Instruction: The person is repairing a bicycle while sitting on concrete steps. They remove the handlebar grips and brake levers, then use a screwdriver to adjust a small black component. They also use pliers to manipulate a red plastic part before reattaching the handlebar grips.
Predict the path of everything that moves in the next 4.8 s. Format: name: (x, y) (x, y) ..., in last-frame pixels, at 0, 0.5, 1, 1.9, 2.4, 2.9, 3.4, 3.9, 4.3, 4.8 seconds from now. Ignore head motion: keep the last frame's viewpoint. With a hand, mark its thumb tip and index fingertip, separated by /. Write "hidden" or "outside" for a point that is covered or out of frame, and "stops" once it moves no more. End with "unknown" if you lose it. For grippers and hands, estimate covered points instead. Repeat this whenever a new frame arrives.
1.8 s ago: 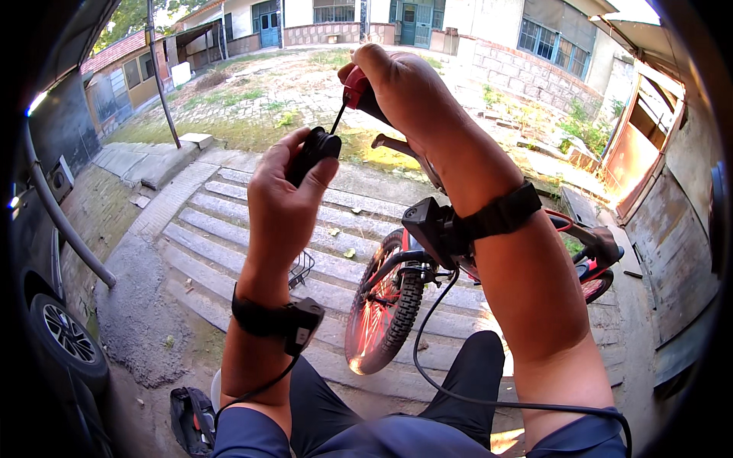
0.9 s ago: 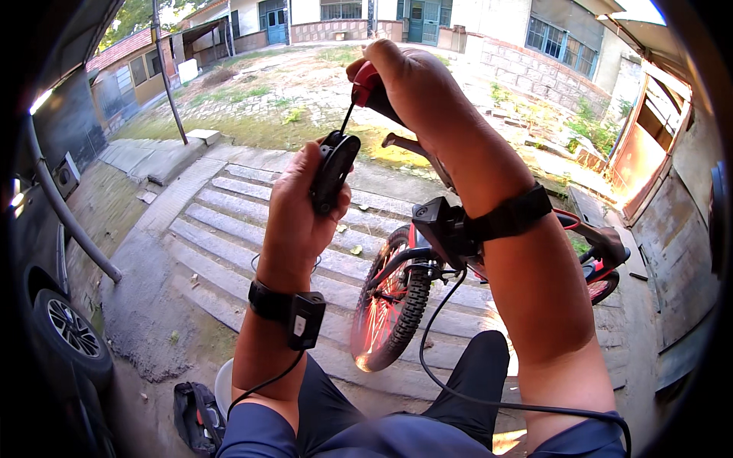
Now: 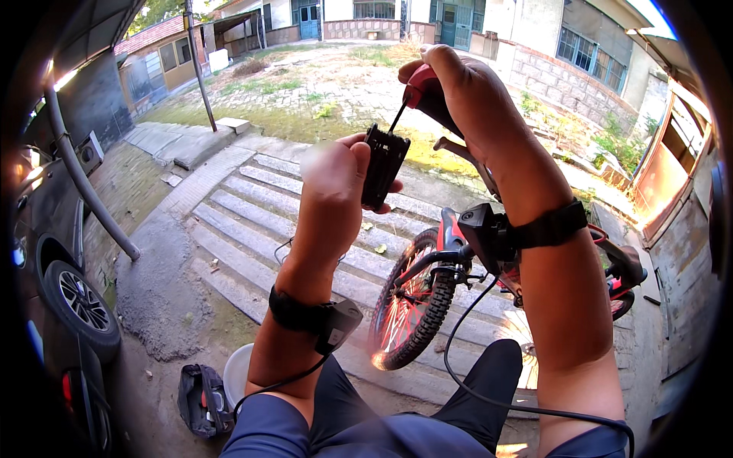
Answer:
black folding hex key multi-tool: (384, 167) (377, 158) (379, 161) (380, 170) (377, 167) (371, 166) (369, 165) (372, 167) (405, 177) (376, 222)
red handlebar bar end: (420, 85) (421, 85) (420, 84) (419, 86) (421, 87) (415, 87) (414, 89) (411, 87) (412, 92) (409, 94)
left hand: (355, 138)/(379, 141) (398, 160)/(368, 142) (346, 142)/(382, 147) (361, 151)/(385, 153) (340, 144)/(375, 148) (346, 150)/(373, 156) (343, 156)/(379, 160) (341, 155)/(368, 151) (369, 163)/(391, 154) (359, 186)/(362, 188)
right hand: (430, 54)/(402, 77) (430, 55)/(405, 77) (430, 54)/(404, 78) (431, 55)/(402, 76) (432, 59)/(404, 79) (427, 64)/(412, 84) (426, 63)/(413, 88) (422, 67)/(410, 87) (420, 70)/(407, 88) (421, 66)/(410, 100)

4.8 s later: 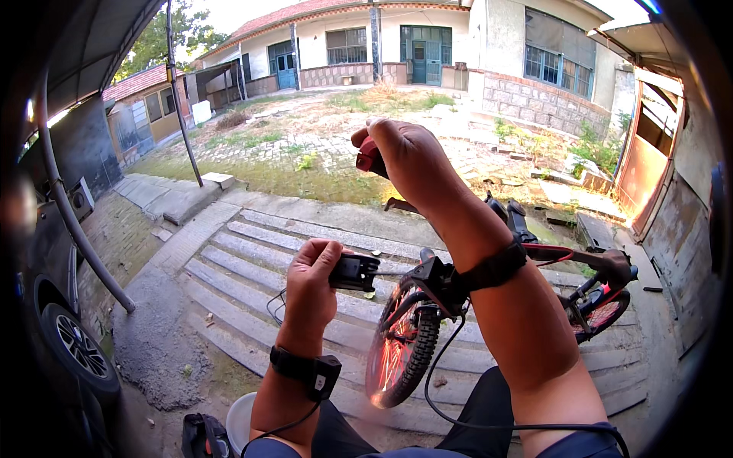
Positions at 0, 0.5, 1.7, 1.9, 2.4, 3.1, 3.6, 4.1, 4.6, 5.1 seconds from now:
black folding hex key multi-tool: (353, 273) (347, 201) (343, 182) (344, 183) (343, 187) (358, 209) (343, 190) (344, 190) (345, 191) (350, 210)
left hand: (333, 241)/(337, 243) (365, 193)/(351, 179) (358, 163)/(350, 162) (358, 166)/(351, 163) (357, 167)/(350, 167) stops
right hand: (375, 126)/(371, 157) (369, 131)/(367, 155) (361, 123)/(358, 149) (368, 127)/(366, 155) (362, 123)/(359, 150) (359, 124)/(357, 148) stops

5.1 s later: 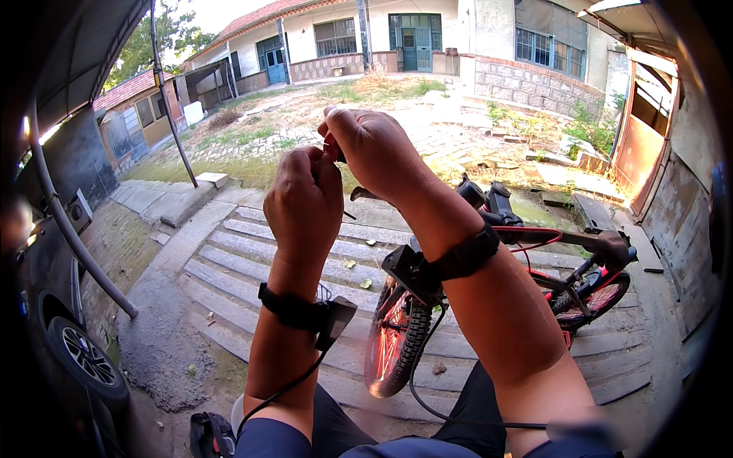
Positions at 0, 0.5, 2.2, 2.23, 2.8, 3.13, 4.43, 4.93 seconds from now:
right hand: (327, 118)/(331, 138) (330, 119)/(334, 139) (337, 116)/(334, 138) (338, 114)/(334, 138) (345, 112)/(341, 143) (334, 120)/(333, 135) stops

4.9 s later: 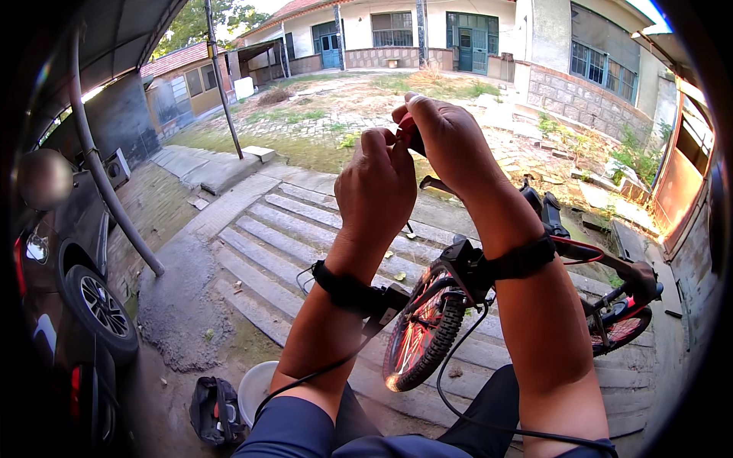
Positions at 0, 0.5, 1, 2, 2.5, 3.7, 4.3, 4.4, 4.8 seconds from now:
black folding hex key multi-tool: hidden hidden hidden (350, 259) (268, 346) (389, 368) (382, 382) (377, 394) (381, 429)
red handlebar bar end: (407, 128) (406, 128) (406, 129) (404, 125) (423, 123) (423, 103) (472, 181) (453, 289) (436, 392)
small metal bolt: hidden hidden hidden (342, 198) (255, 304) hidden hidden hidden hidden
left hand: (402, 141)/(385, 142) (401, 143)/(387, 142) (401, 143)/(386, 144) (335, 205)/(337, 211) (252, 307)/(253, 312) (389, 333)/(391, 338) (380, 344)/(382, 350) (379, 355)/(382, 360) (397, 397)/(397, 399)
right hand: (408, 106)/(402, 123) (408, 106)/(400, 126) (409, 105)/(401, 126) (407, 111)/(408, 125) (434, 76)/(409, 110) (411, 98)/(403, 96) (472, 171)/(449, 146) (453, 285)/(439, 263) (435, 392)/(427, 387)

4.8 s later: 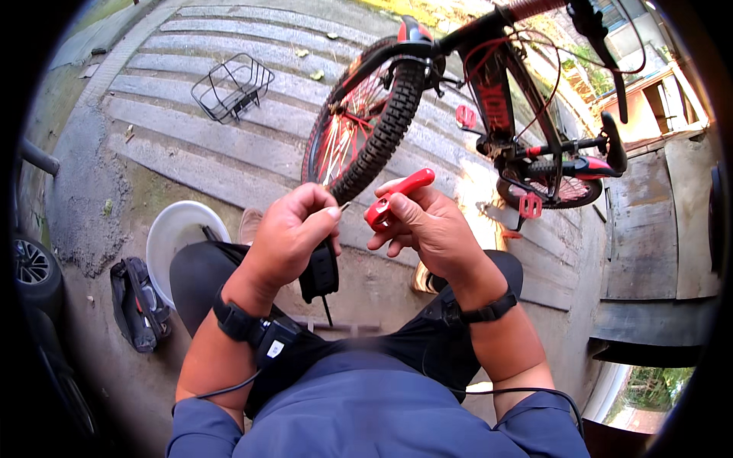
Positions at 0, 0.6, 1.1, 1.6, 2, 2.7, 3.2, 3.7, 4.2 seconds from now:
black folding hex key multi-tool: (320, 270) (346, 274) (334, 277) (337, 275) (338, 271) (335, 269) stops
red handlebar bar end: (396, 198) (400, 217) (388, 224) (386, 221) (385, 220) (382, 218) stops
left hand: (336, 210)/(336, 214) (371, 229)/(361, 231) (366, 235)/(357, 233) (366, 233)/(361, 234) (364, 230)/(358, 233) (363, 230)/(356, 228) (361, 231)/(352, 232) (360, 226)/(354, 228) (359, 224)/(356, 225)
right hand: (397, 197)/(380, 192) (397, 234)/(385, 213) (382, 243)/(373, 225) (382, 239)/(368, 225) (381, 236)/(366, 226) (380, 233)/(363, 228) stops

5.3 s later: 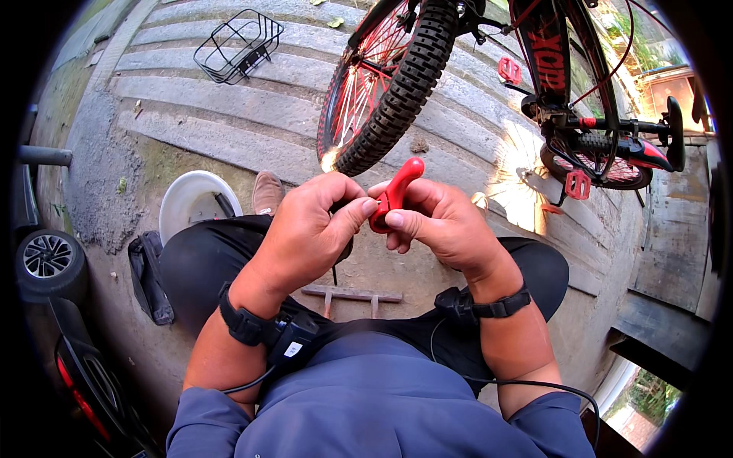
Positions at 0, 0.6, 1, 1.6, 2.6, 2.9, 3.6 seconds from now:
red handlebar bar end: (395, 195) (392, 195) (370, 199) (369, 197) (373, 197) stops

